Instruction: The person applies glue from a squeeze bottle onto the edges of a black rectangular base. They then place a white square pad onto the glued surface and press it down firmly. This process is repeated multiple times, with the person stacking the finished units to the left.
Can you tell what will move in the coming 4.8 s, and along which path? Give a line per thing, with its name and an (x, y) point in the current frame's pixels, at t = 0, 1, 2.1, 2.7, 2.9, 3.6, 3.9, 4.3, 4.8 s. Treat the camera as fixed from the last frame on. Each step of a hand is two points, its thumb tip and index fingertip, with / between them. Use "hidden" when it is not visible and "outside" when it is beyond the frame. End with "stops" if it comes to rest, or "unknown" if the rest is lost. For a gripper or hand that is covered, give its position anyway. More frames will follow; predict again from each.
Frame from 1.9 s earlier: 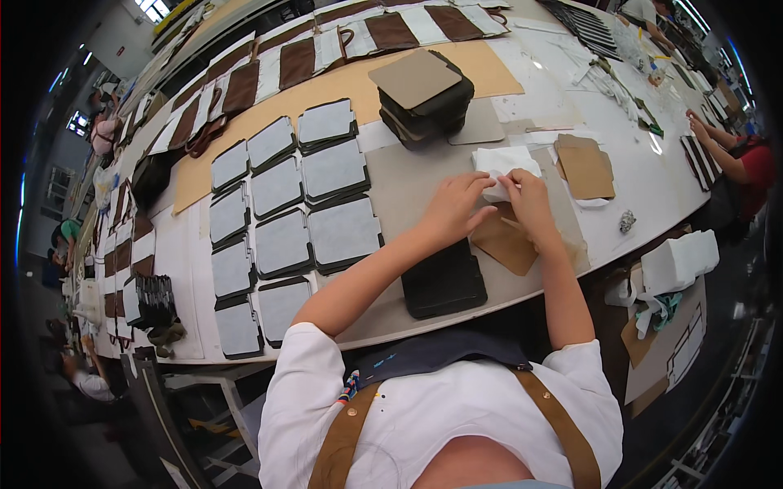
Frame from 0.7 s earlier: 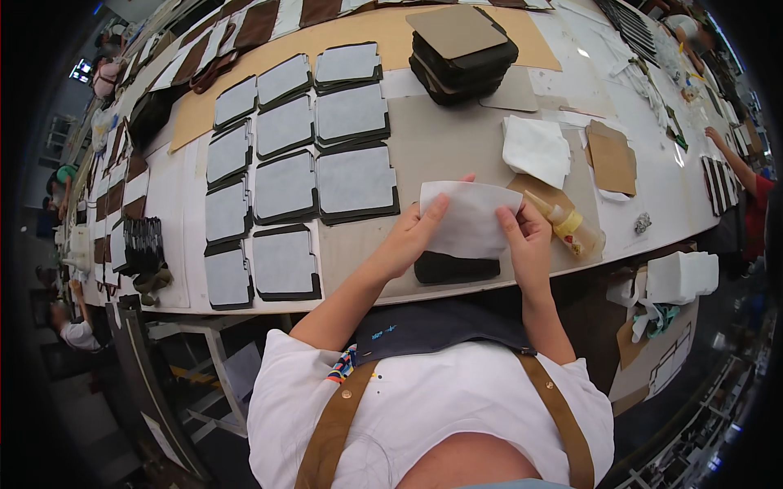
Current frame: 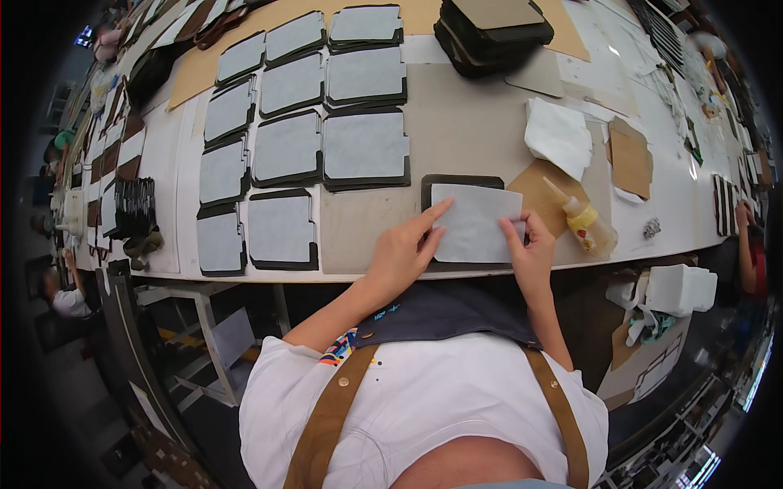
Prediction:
white square pad: (475, 224) (466, 218) (463, 218) (465, 217) (463, 218) (461, 212) (462, 216) stops
left hand: (442, 231)/(446, 196) (435, 226)/(436, 199) (428, 229)/(432, 201) (471, 238)/(462, 181) (458, 239)/(438, 177) (482, 303)/(497, 242) (435, 283)/(443, 239) (436, 255)/(440, 208) (402, 221)/(408, 185)
right hand: (503, 222)/(506, 222) (494, 217)/(504, 206) (498, 217)/(501, 201) (497, 215)/(521, 183) (502, 216)/(525, 185) (517, 245)/(522, 229) (491, 259)/(493, 248) (458, 252)/(471, 193) (456, 209)/(460, 166)

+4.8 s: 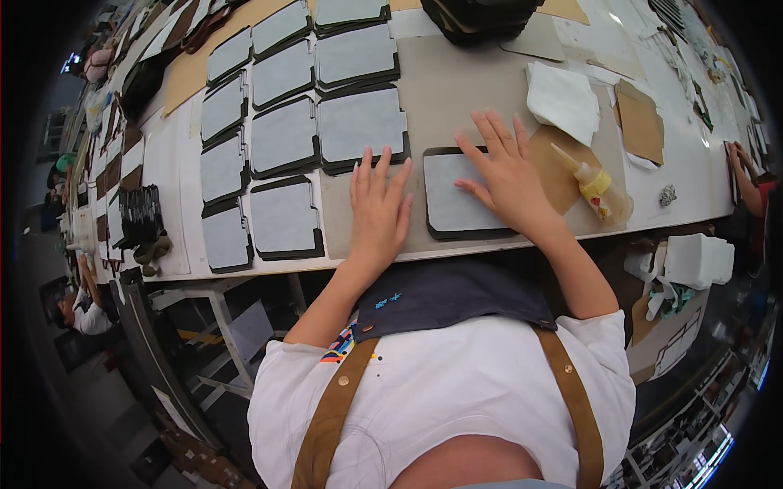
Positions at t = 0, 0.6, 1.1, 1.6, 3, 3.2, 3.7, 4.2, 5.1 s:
white square pad: (470, 192) (469, 183) (289, 82) (284, 73) stops
black rectangular base: (470, 192) (469, 182) (290, 82) (287, 74) stops
glue squeeze bottle with yellow band: (602, 193) (602, 193) (602, 193) (602, 193) (627, 205) (636, 207) (578, 210) (576, 205) (572, 203)
left hand: (407, 199)/(409, 162) (433, 180)/(424, 172) (257, 86)/(258, 87) (256, 73)/(249, 72) (258, 208)/(257, 201) (251, 200)/(250, 199) (378, 178)/(377, 178) (399, 192)/(393, 197) (400, 191)/(396, 198)
right hand: (461, 183)/(462, 138) (478, 154)/(477, 137) (606, 167)/(611, 154) (616, 203)/(625, 190) (649, 210)/(647, 189) (660, 215)/(651, 190) (578, 221)/(617, 194) (579, 213)/(614, 196) (578, 214)/(611, 197)

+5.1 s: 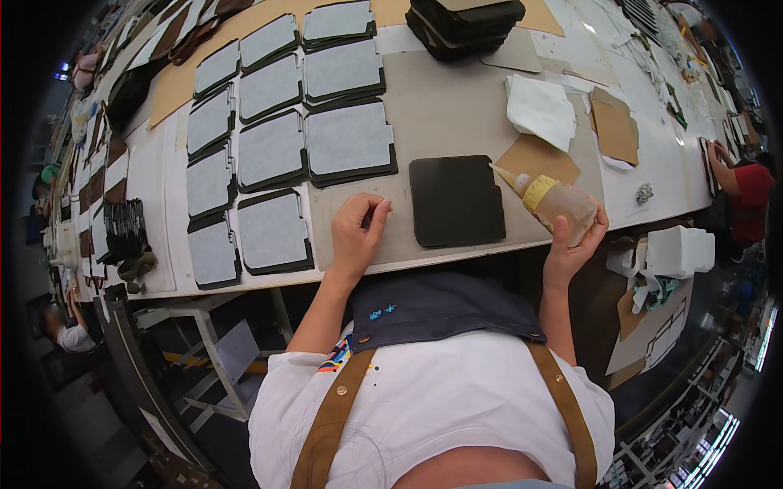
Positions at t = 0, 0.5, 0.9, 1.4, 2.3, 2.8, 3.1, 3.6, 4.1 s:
glue squeeze bottle with yellow band: (557, 202) (543, 205) (514, 204) (465, 198) (473, 167) (492, 192) (580, 151) (563, 145) (567, 164)
right hand: (560, 216)/(591, 198) (541, 218)/(579, 199) (510, 219)/(554, 193) (480, 214)/(525, 172) (507, 175)/(515, 123) (550, 194)/(526, 143) (616, 157)/(592, 130) (584, 149)/(585, 121) (584, 171)/(587, 134)

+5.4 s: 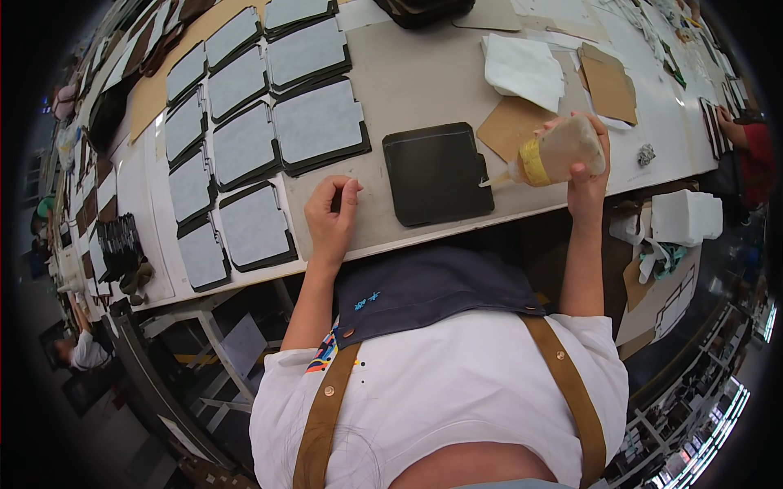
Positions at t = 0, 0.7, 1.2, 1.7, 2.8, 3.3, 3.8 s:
glue squeeze bottle with yellow band: (559, 154) (576, 227) (548, 251) (511, 261) (592, 155) stops
left hand: (352, 182)/(354, 189) (346, 178)/(351, 187) (346, 177)/(351, 185) (349, 177)/(353, 186) (348, 180)/(352, 189) (361, 175)/(365, 185) (486, 107)/(482, 99)
right hand: (577, 165)/(573, 112) (595, 244)/(600, 208) (542, 278)/(588, 243) (487, 296)/(556, 255) (605, 158)/(630, 164) (496, 85)/(505, 80) (505, 73)/(512, 75)

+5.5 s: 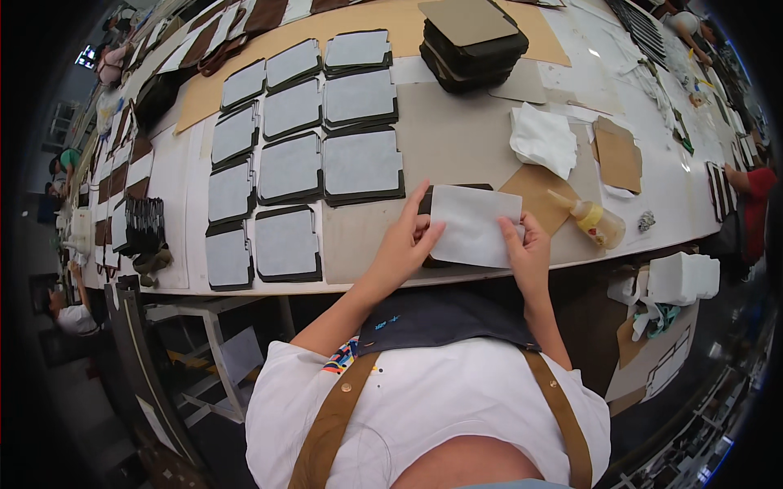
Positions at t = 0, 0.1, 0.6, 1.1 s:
white square pad: (475, 226) (470, 230) (459, 224) (459, 224)
left hand: (432, 212)/(437, 190) (438, 240)/(434, 202) (428, 239)/(427, 213) (430, 241)/(427, 215)
right hand: (501, 219)/(498, 217) (498, 224)/(500, 225) (484, 216)/(492, 215) (487, 216)/(497, 200)

